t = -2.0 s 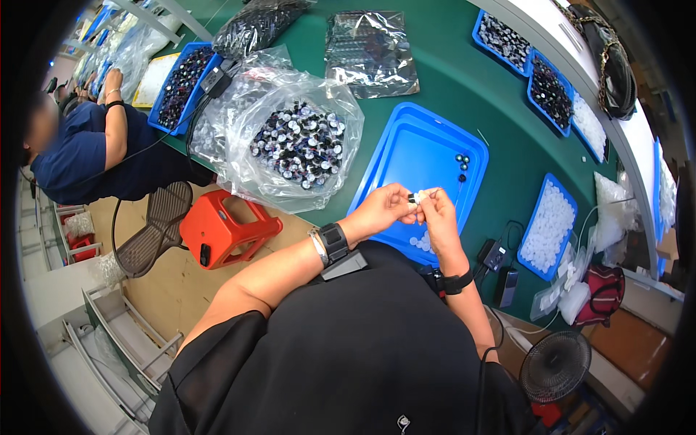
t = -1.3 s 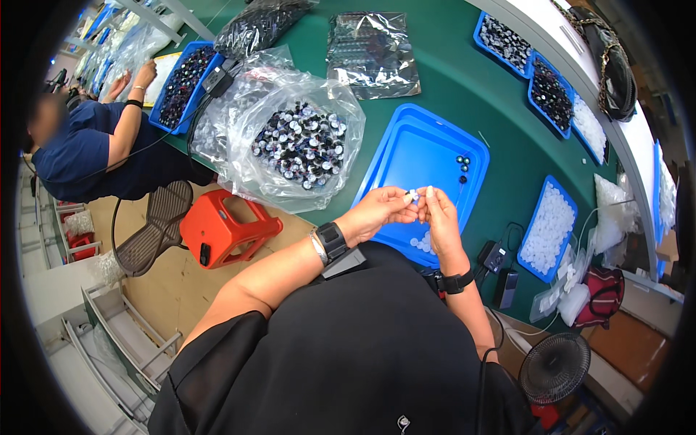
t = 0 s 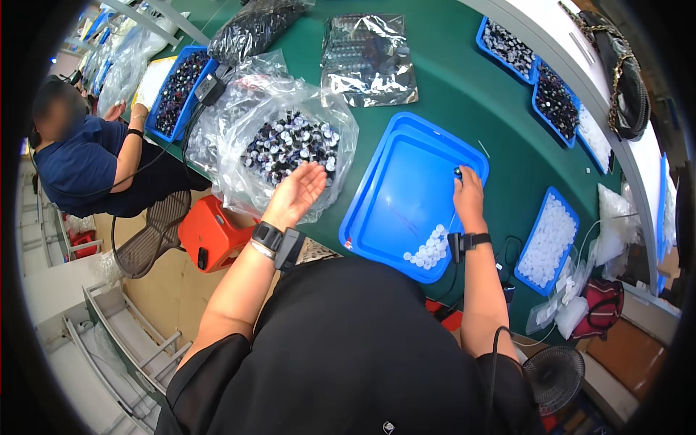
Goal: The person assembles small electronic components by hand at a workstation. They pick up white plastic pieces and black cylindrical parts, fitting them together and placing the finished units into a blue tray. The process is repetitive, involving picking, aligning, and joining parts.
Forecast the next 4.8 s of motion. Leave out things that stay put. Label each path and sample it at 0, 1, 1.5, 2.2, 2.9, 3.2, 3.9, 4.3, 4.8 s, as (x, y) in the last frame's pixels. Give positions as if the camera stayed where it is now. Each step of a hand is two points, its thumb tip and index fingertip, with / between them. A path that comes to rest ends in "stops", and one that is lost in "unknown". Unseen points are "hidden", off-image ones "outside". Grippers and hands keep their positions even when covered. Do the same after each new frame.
black cylindrical part: (454, 198) (446, 203) (425, 198) (413, 209) (425, 225) (428, 234) (424, 230) stops
white round plastic cap: hidden hidden hidden (406, 216) (400, 199) (399, 201) stops
left hand: (307, 164)/(318, 167) (435, 224)/(436, 217) (426, 199)/(425, 210) (413, 201)/(422, 209) (391, 189)/(406, 192) (392, 191)/(403, 194) (392, 195)/(398, 192) (393, 197)/(399, 193) (395, 201)/(401, 195)
right hand: (459, 179)/(462, 169) (451, 214)/(452, 209) (434, 197)/(433, 192) (432, 195)/(431, 196) (419, 210)/(419, 212) (417, 214)/(419, 216) stops

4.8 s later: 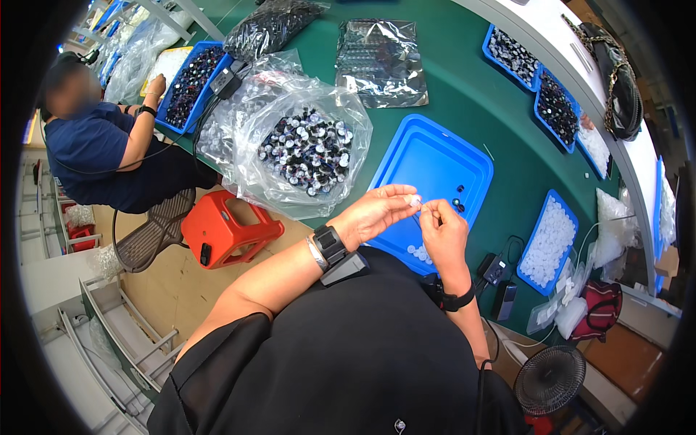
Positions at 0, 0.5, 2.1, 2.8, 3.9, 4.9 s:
left hand: (409, 195)/(413, 191) (410, 196)/(414, 192) (410, 200)/(414, 196) (409, 199)/(411, 195) (407, 201)/(411, 199) (415, 211)/(412, 196)

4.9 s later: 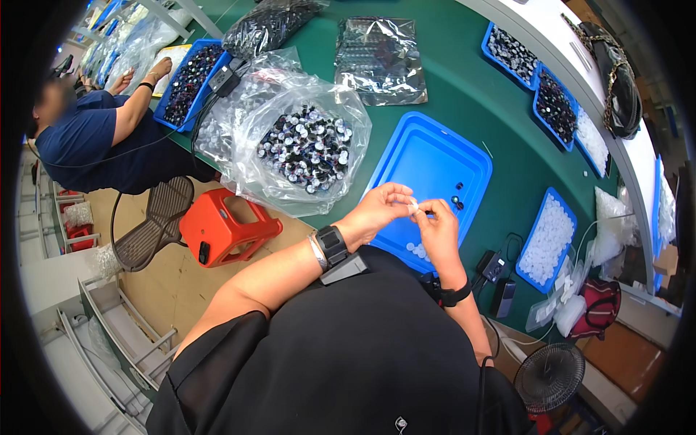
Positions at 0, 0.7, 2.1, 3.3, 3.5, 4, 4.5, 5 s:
black cylindrical part: (428, 213) hidden (416, 203) (420, 200) (418, 201) (410, 206) (410, 198) (404, 210)
left hand: (414, 208)/(412, 194) (415, 212)/(413, 188) (418, 209)/(418, 204) (411, 198)/(416, 203) (410, 197)/(417, 204) (410, 213)/(407, 208) (413, 204)/(414, 202) (404, 199)/(411, 212)
right hand: (418, 209)/(420, 210) (416, 204)/(416, 201) (426, 199)/(423, 200) (428, 194)/(419, 195) (419, 198)/(414, 191) (417, 202)/(414, 203) (427, 200)/(420, 193) (401, 214)/(408, 209)

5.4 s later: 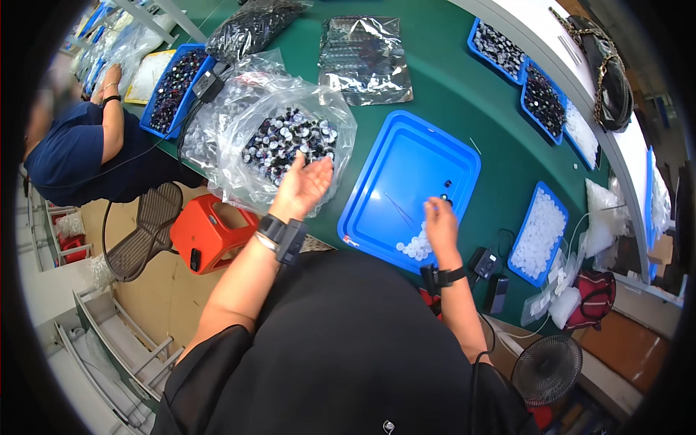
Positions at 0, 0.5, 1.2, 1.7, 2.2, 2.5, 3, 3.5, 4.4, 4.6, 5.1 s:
black cylindrical part: hidden hidden hidden hidden (439, 226) (439, 226) (435, 227) (431, 226) (422, 220) stops
left hand: (307, 155)/(326, 162) (414, 230)/(419, 223) (423, 201)/(427, 201) (397, 192)/(410, 192) (397, 187)/(410, 195) (400, 185)/(411, 202) (400, 188)/(409, 202) (402, 192)/(409, 205) (400, 191)/(401, 207) (399, 191)/(402, 207) (396, 196)/(401, 205)
right hand: (425, 206)/(429, 201) (441, 189)/(446, 187) (444, 207)/(440, 205) (418, 205)/(421, 201) (422, 209)/(424, 209) (423, 209)/(424, 210) (419, 212)/(421, 211) (415, 213)/(419, 211) stops

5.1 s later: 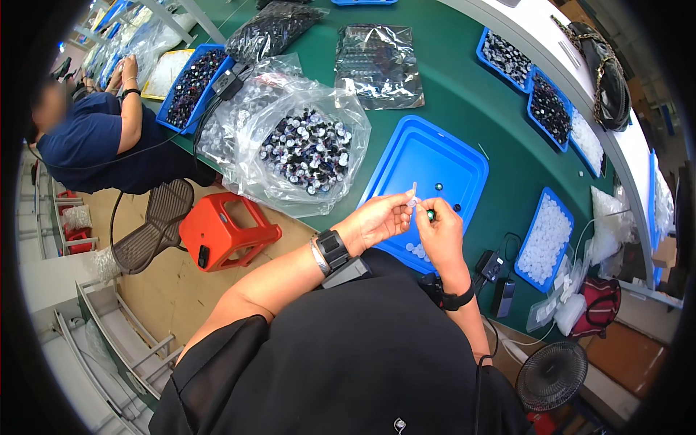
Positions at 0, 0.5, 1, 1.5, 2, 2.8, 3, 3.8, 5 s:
black cylindrical part: (431, 215) (430, 212) (424, 207) (421, 209) (419, 203) (417, 208) (417, 208) (416, 211) (407, 207)
white round plastic cap: (412, 202) (415, 200) (415, 204) (424, 203) (426, 204) (423, 206) (424, 207) (424, 210) (410, 204)
left hand: (408, 193)/(412, 201) (413, 199)/(414, 205) (417, 209)/(416, 205) (423, 209)/(421, 203) (421, 209)/(420, 207) (418, 211)/(418, 213) (419, 212)/(419, 210) (420, 217)/(417, 215) (404, 200)/(418, 207)
right hand: (421, 207)/(424, 208) (421, 208)/(422, 207) (419, 207)/(422, 201) (429, 198)/(430, 200) (432, 200)/(431, 204) (425, 204)/(426, 208) (429, 202)/(425, 206) (423, 207)/(421, 209) (405, 216)/(414, 207)

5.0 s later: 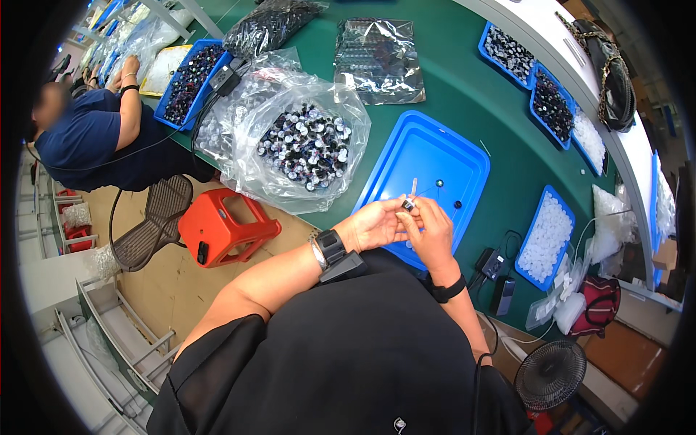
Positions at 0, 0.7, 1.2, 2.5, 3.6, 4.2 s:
black cylindrical part: (439, 183) (439, 183) (439, 183) (439, 183) (434, 195) (453, 239)
left hand: (404, 197)/(418, 204) (402, 198)/(418, 211) (403, 193)/(415, 210) (409, 205)/(417, 211) (400, 207)/(399, 206) (429, 230)/(428, 222)
right hand: (404, 213)/(414, 204) (402, 215)/(409, 204) (400, 214)/(411, 202) (417, 211)/(413, 204) (439, 197)/(440, 194) (454, 238)/(450, 241)

